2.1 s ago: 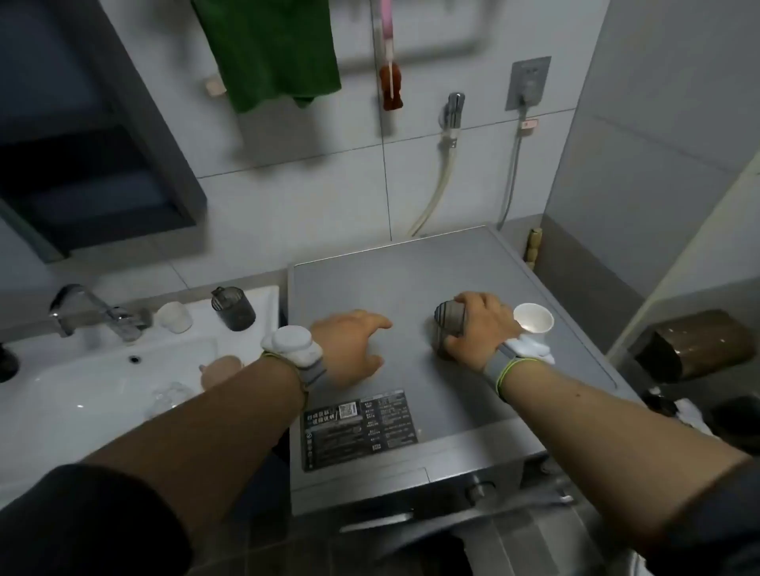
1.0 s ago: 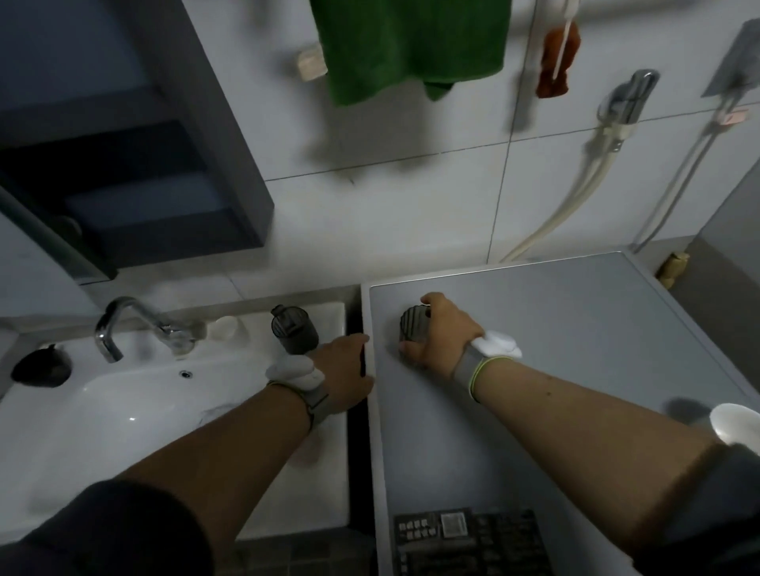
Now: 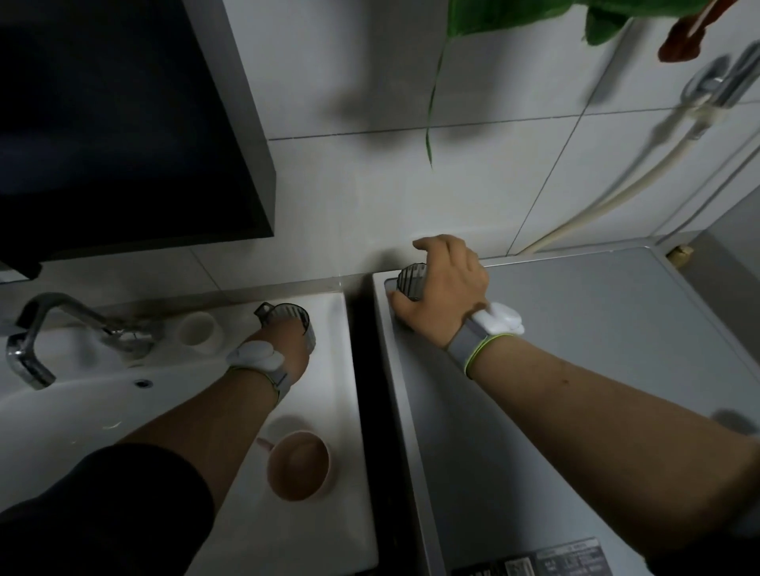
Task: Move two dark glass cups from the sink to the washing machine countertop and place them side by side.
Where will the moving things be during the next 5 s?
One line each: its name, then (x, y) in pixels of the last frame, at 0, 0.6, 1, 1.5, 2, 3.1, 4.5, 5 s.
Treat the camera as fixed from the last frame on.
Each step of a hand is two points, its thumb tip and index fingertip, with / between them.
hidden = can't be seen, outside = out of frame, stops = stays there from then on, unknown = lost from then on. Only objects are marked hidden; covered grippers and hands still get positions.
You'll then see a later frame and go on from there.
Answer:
dark ribbed glass mug with handle: (290, 323) (296, 348) (343, 366) (434, 373) (494, 340) (473, 276) (473, 270) (472, 270)
left hand: (297, 342)/(291, 339) (289, 353)/(288, 361) (335, 378)/(333, 373) (436, 401)/(430, 395) (453, 340)/(420, 288) (435, 283)/(399, 251) (439, 280)/(408, 246) (431, 282)/(397, 248)
right hand: (391, 291)/(417, 246) (354, 377)/(344, 334) (342, 413)/(351, 336) (416, 422)/(435, 346) (485, 374)/(506, 313) (461, 303)/(481, 274) (462, 296)/(480, 272) (460, 296)/(478, 271)

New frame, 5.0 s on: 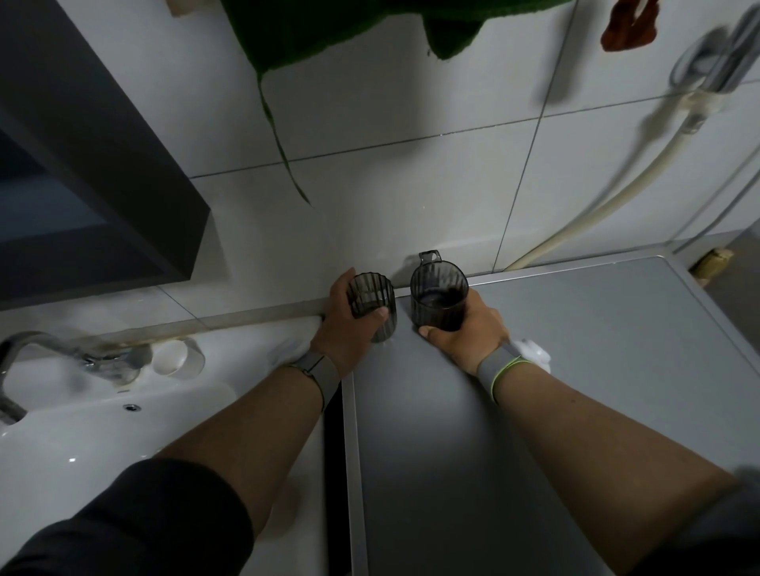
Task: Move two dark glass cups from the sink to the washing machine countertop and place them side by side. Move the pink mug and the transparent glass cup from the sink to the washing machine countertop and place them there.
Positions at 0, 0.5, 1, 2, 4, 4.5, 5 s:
pink mug: (261, 508) (261, 508) (261, 508) (261, 508) (112, 512) (108, 516) (102, 525)
left hand: (385, 313)/(355, 274) (388, 312)/(350, 272) (355, 350)/(310, 303) outside (55, 557)/(60, 540) (64, 549)/(59, 534) (59, 545)/(58, 544)
right hand: (420, 327)/(448, 295) (417, 327)/(449, 291) (424, 384)/(469, 333) outside/(265, 520) (131, 499)/(145, 497) (162, 504)/(168, 476) (176, 510)/(197, 477)

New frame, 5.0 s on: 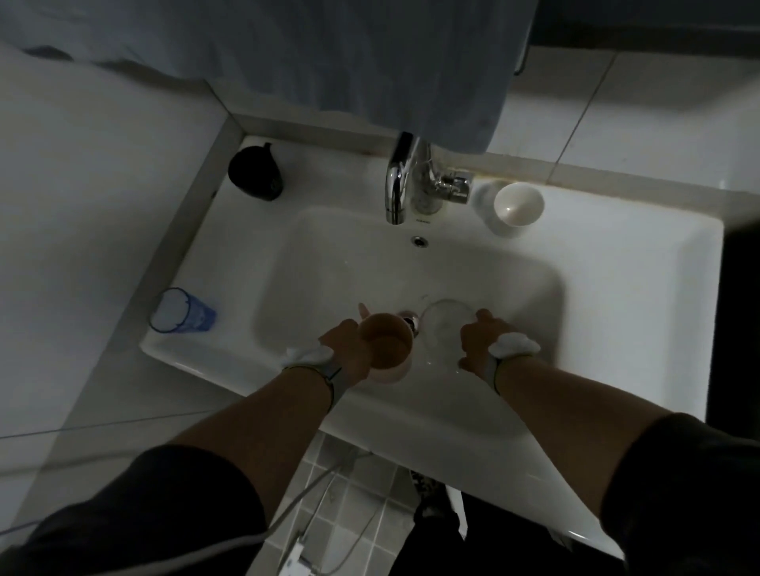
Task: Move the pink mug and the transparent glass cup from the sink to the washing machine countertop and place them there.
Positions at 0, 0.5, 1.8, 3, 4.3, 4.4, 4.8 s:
pink mug: (386, 346) (386, 347) (630, 472) outside outside outside outside
transparent glass cup: (446, 329) (449, 332) outside outside outside outside outside
left hand: (367, 351)/(359, 347) (368, 348)/(358, 345) (595, 490)/(586, 456) outside outside outside outside
right hand: (453, 364)/(464, 338) (439, 359)/(459, 339) outside outside outside outside outside

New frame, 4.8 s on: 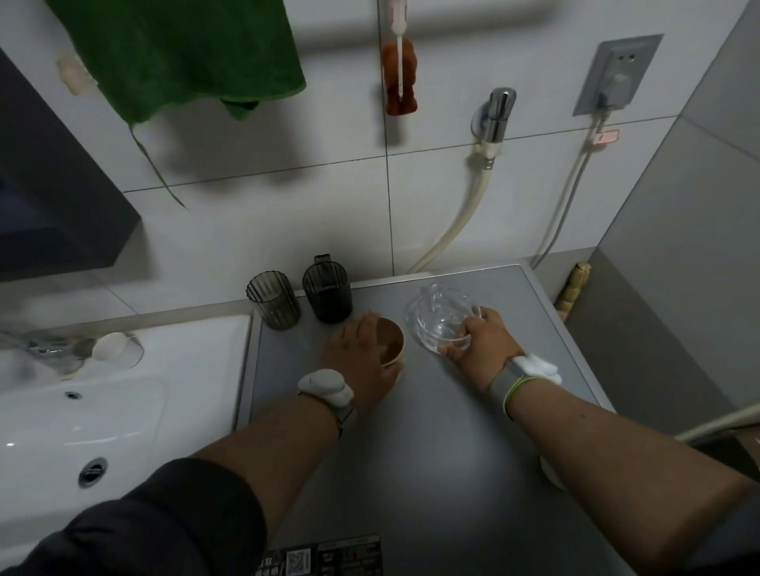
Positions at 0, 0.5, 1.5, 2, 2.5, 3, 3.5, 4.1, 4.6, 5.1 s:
pink mug: (387, 344) (394, 305) (376, 290) (374, 290) (371, 288) (377, 282) (376, 286) stops
transparent glass cup: (443, 318) (441, 296) (433, 277) (444, 270) (444, 270) (434, 279) (432, 276) (430, 274) (424, 271) (429, 273)
left hand: (401, 362)/(373, 312) (401, 319)/(382, 274) (349, 301)/(336, 273) (333, 300)/(331, 299) (332, 300)/(329, 296) (377, 316)/(382, 290) (368, 306)/(368, 305) (369, 300)/(369, 297) (351, 293)/(349, 282) (341, 294)/(342, 277)
right hand: (439, 350)/(459, 344) (436, 324)/(453, 316) (420, 302)/(441, 277) (377, 307)/(382, 290) (376, 300)/(378, 284) (422, 298)/(451, 263) (417, 294)/(439, 285) (414, 293)/(434, 293) (403, 294)/(422, 263) (419, 294)/(430, 293)

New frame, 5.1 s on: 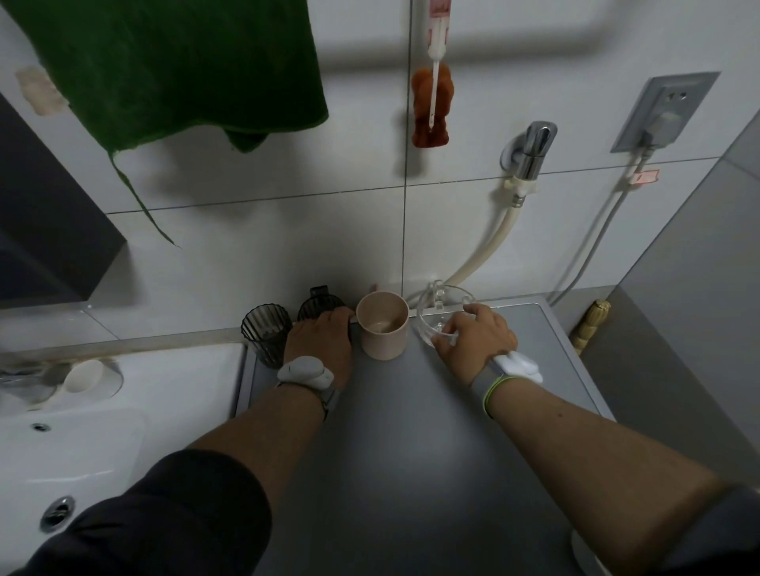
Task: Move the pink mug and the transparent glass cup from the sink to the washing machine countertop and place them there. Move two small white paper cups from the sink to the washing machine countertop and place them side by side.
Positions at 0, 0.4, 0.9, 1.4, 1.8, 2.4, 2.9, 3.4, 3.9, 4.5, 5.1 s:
small white paper cup: (93, 379) (93, 379) (93, 379) (93, 379) (93, 379) (93, 379) (93, 379) (93, 379) (93, 379) (97, 382) (112, 416)
left hand: (348, 335)/(349, 314) (346, 338)/(348, 313) (338, 350)/(335, 323) (301, 433)/(308, 391) (253, 498)/(265, 454) outside/(97, 558) outside outside (7, 465)/(29, 420) (82, 403)/(85, 404) (98, 436)/(94, 434)
right hand: (435, 337)/(446, 336) (432, 340)/(444, 334) (415, 357)/(427, 334) (354, 457)/(356, 419) (287, 540)/(297, 498) outside outside outside/(5, 516) (53, 470)/(70, 425) (108, 440)/(127, 400) (108, 471)/(140, 428)

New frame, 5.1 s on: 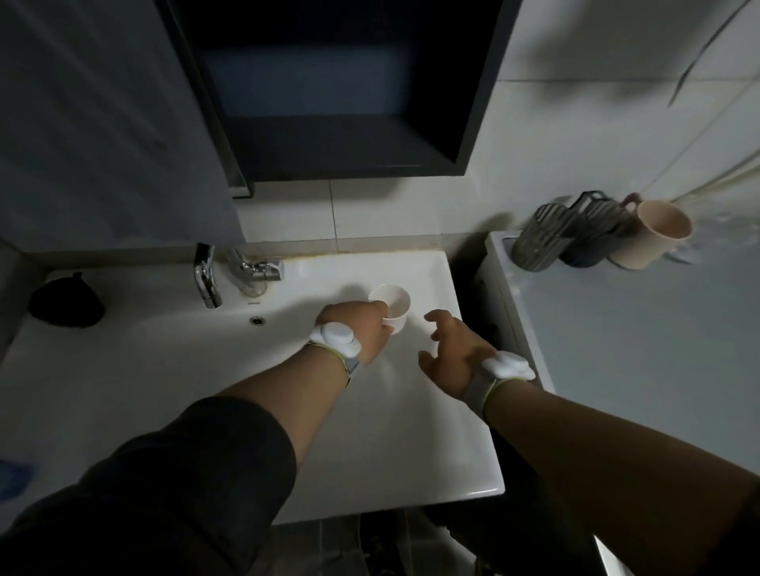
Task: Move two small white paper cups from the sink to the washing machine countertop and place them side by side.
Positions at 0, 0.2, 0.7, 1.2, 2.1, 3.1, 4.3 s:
small white paper cup: (391, 306) (434, 309) (574, 339) (711, 367) (747, 357) (573, 285) (562, 285)
small white paper cup: outside outside outside outside outside (634, 286) (628, 288)
left hand: (390, 323)/(374, 322) (433, 327)/(414, 323) (575, 363)/(550, 353) (722, 396)/(689, 380) outside/(730, 370) (593, 303)/(562, 304) (593, 298)/(550, 263)
right hand: (418, 352)/(427, 317) (465, 351)/(479, 318) (607, 383)/(609, 354) outside outside (619, 301)/(637, 260) (615, 301)/(624, 277)

